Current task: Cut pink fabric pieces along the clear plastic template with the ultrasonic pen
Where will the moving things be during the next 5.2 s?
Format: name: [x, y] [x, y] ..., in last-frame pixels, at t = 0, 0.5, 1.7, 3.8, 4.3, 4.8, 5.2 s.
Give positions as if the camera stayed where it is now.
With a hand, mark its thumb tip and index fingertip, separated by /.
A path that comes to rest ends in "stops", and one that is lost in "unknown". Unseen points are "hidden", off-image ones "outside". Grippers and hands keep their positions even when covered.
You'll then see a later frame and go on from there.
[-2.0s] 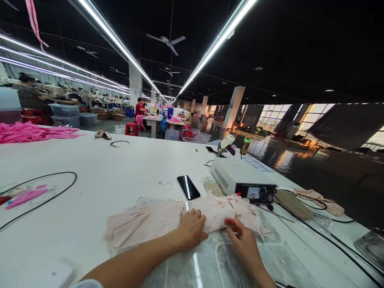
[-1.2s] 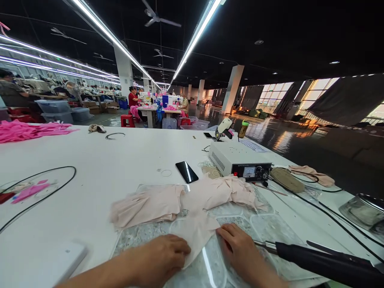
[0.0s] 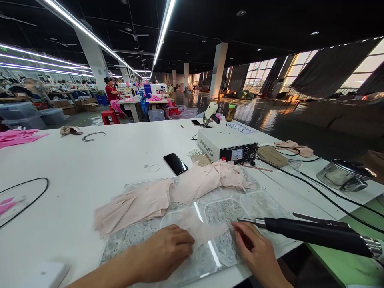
black ultrasonic pen: [307, 232] [307, 232] [283, 224] [282, 224] [276, 222] [269, 218] [264, 215]
sheer pale pink fabric piece: [186, 232] [191, 232] [184, 247] [188, 252] [187, 254] stops
left hand: [189, 255]/[193, 262] [213, 236]/[223, 231] [213, 240]/[223, 244] [217, 245]/[227, 248] [217, 245]/[226, 248] [216, 246]/[228, 252] [215, 246]/[229, 252]
right hand: [239, 231]/[233, 225] [276, 241]/[278, 228] [286, 223]/[283, 220] [289, 225]/[288, 221] [284, 222]/[285, 221] unknown

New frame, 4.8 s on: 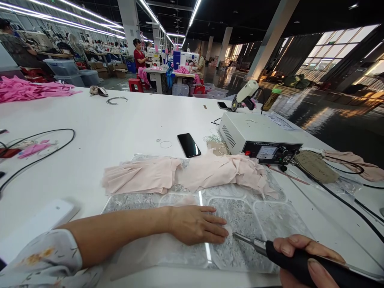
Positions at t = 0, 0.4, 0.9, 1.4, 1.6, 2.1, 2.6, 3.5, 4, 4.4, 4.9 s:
black ultrasonic pen: [313, 266] [310, 261] [318, 268] [318, 268] [313, 264] [296, 257] [296, 257] [299, 269] [322, 278] stops
left hand: [211, 241]/[222, 251] [210, 240]/[223, 252] [211, 241]/[221, 245] [208, 239]/[215, 242] [206, 239]/[213, 241] [205, 239]/[213, 242] [205, 238]/[214, 243] [205, 238]/[214, 243] [205, 238]/[216, 242] [208, 241]/[213, 243] [210, 238]/[216, 236]

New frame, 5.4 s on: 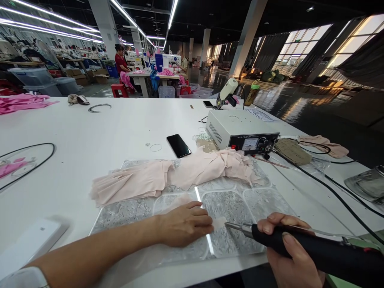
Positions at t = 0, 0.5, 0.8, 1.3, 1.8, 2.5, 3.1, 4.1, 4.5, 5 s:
black ultrasonic pen: [302, 247] [305, 248] [305, 248] [297, 248] [292, 248] [298, 250] [296, 241] [302, 238] [294, 244] [285, 241]
sheer pale pink fabric piece: [171, 234] [173, 231] [174, 230] [174, 232] [173, 233] [171, 234] [175, 244] [180, 227] [178, 229] [177, 229]
left hand: [206, 231]/[212, 231] [207, 233]/[212, 232] [209, 233]/[213, 232] [207, 233]/[212, 232] [207, 233]/[212, 233] [206, 232]/[213, 232] [201, 228]/[204, 226] [209, 229]/[227, 221] stops
right hand: [284, 230]/[284, 227] [284, 229]/[283, 227] [283, 228]/[283, 225] [279, 231]/[278, 228] [272, 230]/[271, 227] [278, 230]/[279, 229] [278, 219]/[278, 220] [285, 221]/[288, 217] [288, 233]/[292, 230] [275, 229]/[276, 227]

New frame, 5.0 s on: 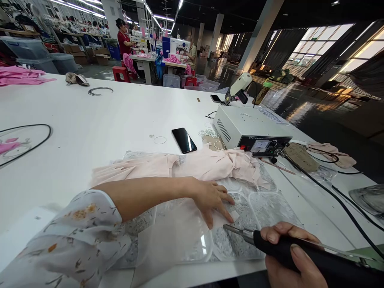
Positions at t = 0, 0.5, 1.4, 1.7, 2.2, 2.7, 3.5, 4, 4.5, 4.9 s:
black ultrasonic pen: [303, 257] [300, 255] [299, 256] [300, 259] [291, 259] [303, 259] outside [317, 246] [301, 226] [297, 220]
sheer pale pink fabric piece: [180, 226] [180, 227] [180, 226] [180, 226] [180, 228] [180, 227] [201, 239] [207, 235] [210, 230] [209, 225]
left hand: [213, 230]/[232, 224] [214, 230]/[231, 226] [214, 230]/[232, 225] [214, 231]/[231, 226] [214, 231]/[232, 225] [218, 229]/[237, 217] [204, 245]/[214, 231] [203, 235]/[215, 219] [202, 231]/[216, 215] [203, 229]/[211, 216]
right hand: [293, 242]/[293, 240] [287, 239]/[289, 240] [280, 240]/[282, 241] [279, 239]/[281, 240] [270, 239]/[273, 240] [287, 239]/[289, 238] [334, 271]/[329, 264] [292, 227]/[292, 222] [282, 211]/[280, 208] [277, 206]/[272, 201]

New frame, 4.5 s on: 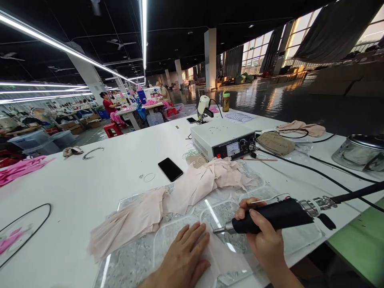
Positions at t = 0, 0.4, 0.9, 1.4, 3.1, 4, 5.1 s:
black ultrasonic pen: [270, 218] [263, 213] [262, 216] [261, 224] [262, 233] hidden [271, 234]
sheer pale pink fabric piece: [210, 256] [210, 251] [209, 252] [205, 250] [205, 248] [203, 266] [205, 250]
left hand: [205, 260]/[212, 236] [206, 257]/[210, 239] [204, 256]/[207, 244] [206, 256]/[210, 233] [207, 251]/[207, 235] [209, 253]/[217, 240] [209, 230]/[217, 225]
right hand: [250, 209]/[252, 206] [245, 206]/[243, 202] [245, 210]/[240, 206] [247, 219]/[242, 214] [247, 227]/[244, 220] unknown

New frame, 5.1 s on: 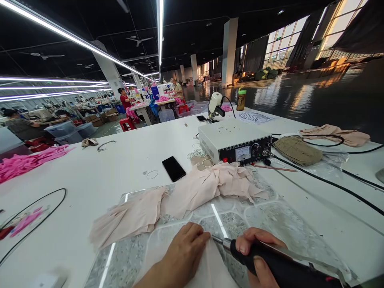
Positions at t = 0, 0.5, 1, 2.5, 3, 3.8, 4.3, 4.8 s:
black ultrasonic pen: [276, 266] [280, 267] [284, 268] [287, 276] [283, 273] [277, 270] [277, 268] [272, 262]
sheer pale pink fabric piece: [197, 262] [196, 261] [198, 260] [192, 265] [186, 277] [184, 269] [185, 270] [186, 274]
left hand: [204, 241]/[213, 237] [206, 244]/[215, 240] [208, 247]/[216, 244] [212, 256]/[219, 258] [211, 264]/[218, 262] [211, 259]/[219, 254] [212, 259]/[219, 252] [210, 262]/[215, 257]

